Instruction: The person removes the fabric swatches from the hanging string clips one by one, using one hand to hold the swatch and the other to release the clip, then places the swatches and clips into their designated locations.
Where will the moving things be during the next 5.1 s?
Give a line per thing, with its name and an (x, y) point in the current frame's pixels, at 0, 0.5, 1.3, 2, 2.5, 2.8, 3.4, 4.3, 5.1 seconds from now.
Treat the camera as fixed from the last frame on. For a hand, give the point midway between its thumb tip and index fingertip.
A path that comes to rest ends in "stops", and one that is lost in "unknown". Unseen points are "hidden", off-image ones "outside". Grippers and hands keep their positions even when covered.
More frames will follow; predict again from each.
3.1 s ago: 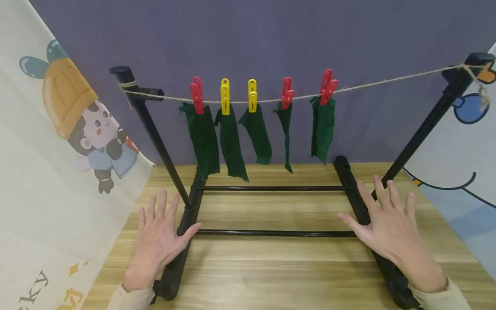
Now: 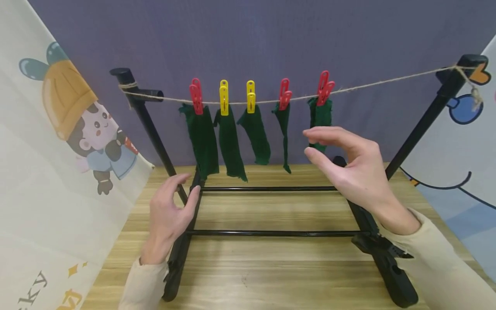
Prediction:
left hand: (194, 183) (195, 179) (198, 170) (200, 158) (200, 149) (199, 144) (202, 134) (201, 124) (200, 125)
right hand: (311, 146) (301, 142) (278, 129) (256, 120) (240, 116) (231, 118) (211, 101) (192, 96) (192, 99)

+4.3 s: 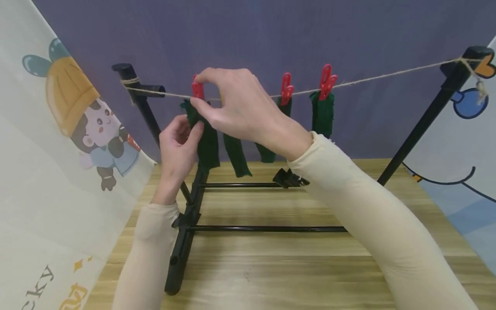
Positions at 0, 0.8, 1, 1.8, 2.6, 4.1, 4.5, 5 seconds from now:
wide dark green fabric swatch: (206, 135) (204, 136) (203, 136) (199, 136) (197, 138) (198, 149) (200, 150) (203, 153)
red plastic clothespin: (198, 90) (199, 90) (199, 91) (199, 92) (202, 88) (215, 104) (218, 109) (226, 115)
left hand: (202, 120) (201, 121) (200, 121) (196, 121) (194, 124) (194, 135) (197, 137) (200, 140)
right hand: (193, 91) (193, 94) (195, 92) (198, 87) (201, 83) (215, 102) (219, 108) (227, 116)

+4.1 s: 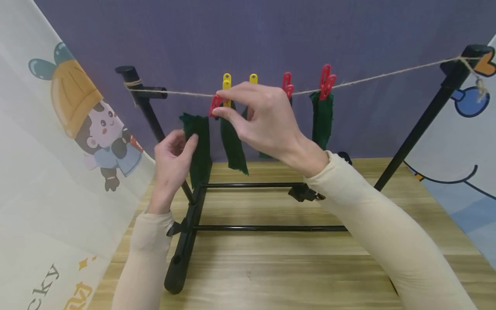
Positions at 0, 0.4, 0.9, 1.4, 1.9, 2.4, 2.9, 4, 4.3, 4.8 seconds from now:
wide dark green fabric swatch: (200, 149) (201, 150) (205, 154) (206, 157) (206, 162) (211, 166) (211, 170) (213, 182) (216, 186) (215, 192)
red plastic clothespin: (216, 105) (219, 110) (227, 116) (233, 124) (239, 136) (247, 141) (253, 146) (272, 165) (275, 171) (280, 178)
left hand: (196, 136) (198, 137) (202, 141) (204, 145) (206, 149) (210, 153) (211, 156) (213, 170) (214, 174) (214, 180)
right hand: (216, 103) (220, 109) (228, 117) (235, 126) (242, 139) (250, 145) (258, 150) (277, 169) (281, 174) (288, 180)

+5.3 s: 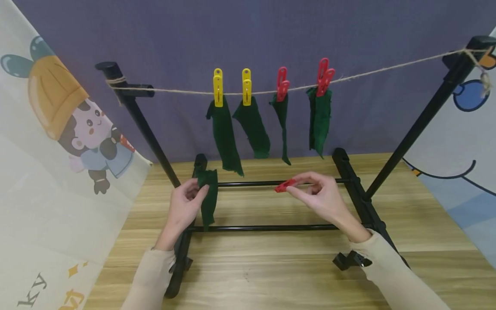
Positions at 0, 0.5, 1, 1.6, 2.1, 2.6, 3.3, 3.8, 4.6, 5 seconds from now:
wide dark green fabric swatch: (208, 197) (209, 201) (208, 206) (207, 211) (204, 216) (196, 220) (202, 234) (203, 241) (201, 249) (202, 251)
red plastic clothespin: (285, 185) (293, 190) (299, 195) (311, 201) (321, 206) (325, 214) (327, 227) (333, 234) (339, 238) (340, 243)
left hand: (209, 186) (208, 191) (208, 195) (206, 205) (200, 214) (193, 213) (201, 233) (200, 242) (199, 249) (197, 248)
right hand: (293, 187) (302, 191) (308, 196) (320, 201) (331, 206) (335, 213) (336, 227) (341, 236) (353, 240) (354, 241)

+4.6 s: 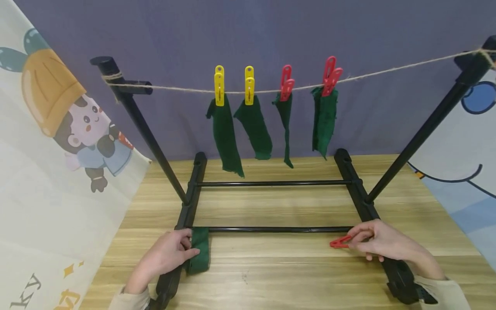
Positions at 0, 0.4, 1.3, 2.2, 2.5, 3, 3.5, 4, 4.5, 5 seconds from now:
left hand: (197, 250) (195, 249) (201, 226) (206, 212) (208, 205) (209, 201) (209, 196) (210, 188) (215, 179) (216, 173)
right hand: (354, 244) (355, 244) (350, 227) (342, 198) (336, 188) (327, 185) (321, 179) (321, 174) (315, 164) (305, 158)

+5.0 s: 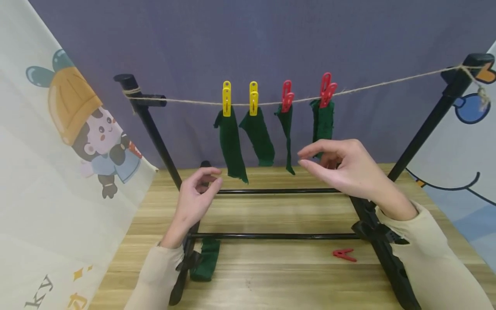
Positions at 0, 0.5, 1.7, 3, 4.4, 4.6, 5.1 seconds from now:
left hand: (222, 178) (226, 171) (229, 159) (234, 145) stops
right hand: (305, 163) (294, 158) (271, 138) (233, 88) (229, 100) (229, 100) (233, 95)

